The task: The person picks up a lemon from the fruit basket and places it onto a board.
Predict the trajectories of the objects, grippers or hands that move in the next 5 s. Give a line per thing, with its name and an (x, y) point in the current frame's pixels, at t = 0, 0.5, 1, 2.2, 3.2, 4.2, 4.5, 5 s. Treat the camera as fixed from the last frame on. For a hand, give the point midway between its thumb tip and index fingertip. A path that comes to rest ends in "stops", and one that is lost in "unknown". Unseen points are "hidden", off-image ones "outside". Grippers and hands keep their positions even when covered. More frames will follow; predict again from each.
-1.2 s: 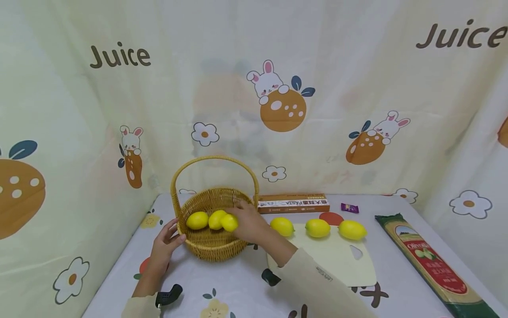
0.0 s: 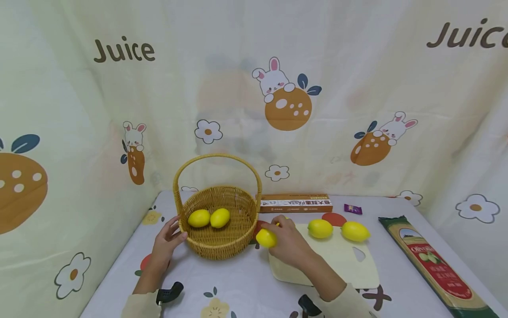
yellow lemon: (267, 238) (275, 247) (281, 257) (284, 261) (287, 253) stops
right hand: (274, 235) (283, 246) (289, 255) (290, 256) (254, 228) (233, 220) (229, 219) (228, 217)

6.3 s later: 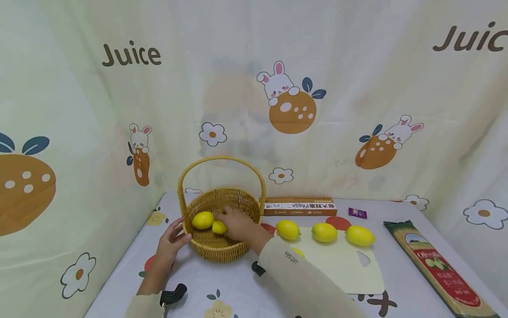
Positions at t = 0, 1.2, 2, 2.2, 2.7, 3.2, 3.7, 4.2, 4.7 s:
yellow lemon: (220, 227) (223, 224) (241, 223) (249, 221) (271, 219) (295, 230) (316, 242) (325, 255) (326, 261)
right hand: (229, 223) (230, 221) (249, 221) (256, 220) (277, 219) (301, 227) (321, 240) (328, 254) (329, 260)

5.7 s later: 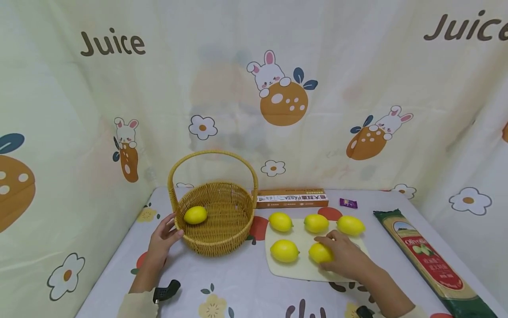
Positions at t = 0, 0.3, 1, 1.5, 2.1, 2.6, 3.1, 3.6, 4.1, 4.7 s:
right hand: (322, 250) (322, 252) (323, 253) (322, 249) (323, 250) (286, 235) (247, 223) (224, 217) (215, 216) (208, 212)

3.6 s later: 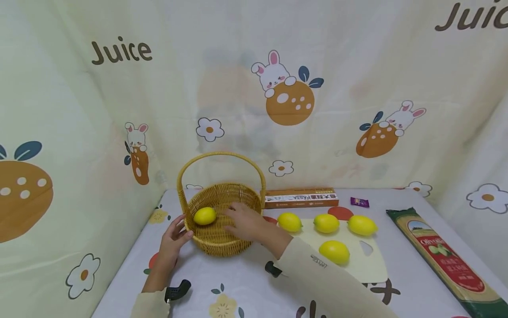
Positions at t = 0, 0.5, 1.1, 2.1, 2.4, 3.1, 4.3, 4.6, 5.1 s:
yellow lemon: (205, 216) (205, 216) (204, 216) (204, 227) (204, 229) (215, 226) (243, 218) (249, 216) (268, 214)
right hand: (232, 218) (224, 217) (217, 213) (214, 224) (211, 227) (220, 223) (248, 215) (254, 215) (273, 214)

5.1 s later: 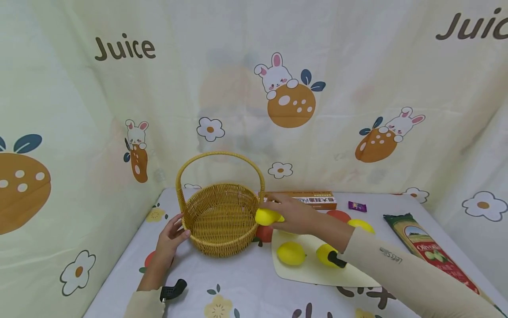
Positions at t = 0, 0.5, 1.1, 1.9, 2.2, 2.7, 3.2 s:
yellow lemon: (267, 216) (295, 216) (329, 230) (361, 252) (368, 257) (375, 262) (375, 263)
right hand: (272, 215) (299, 217) (331, 230) (362, 254) (368, 259) (374, 263) (375, 264)

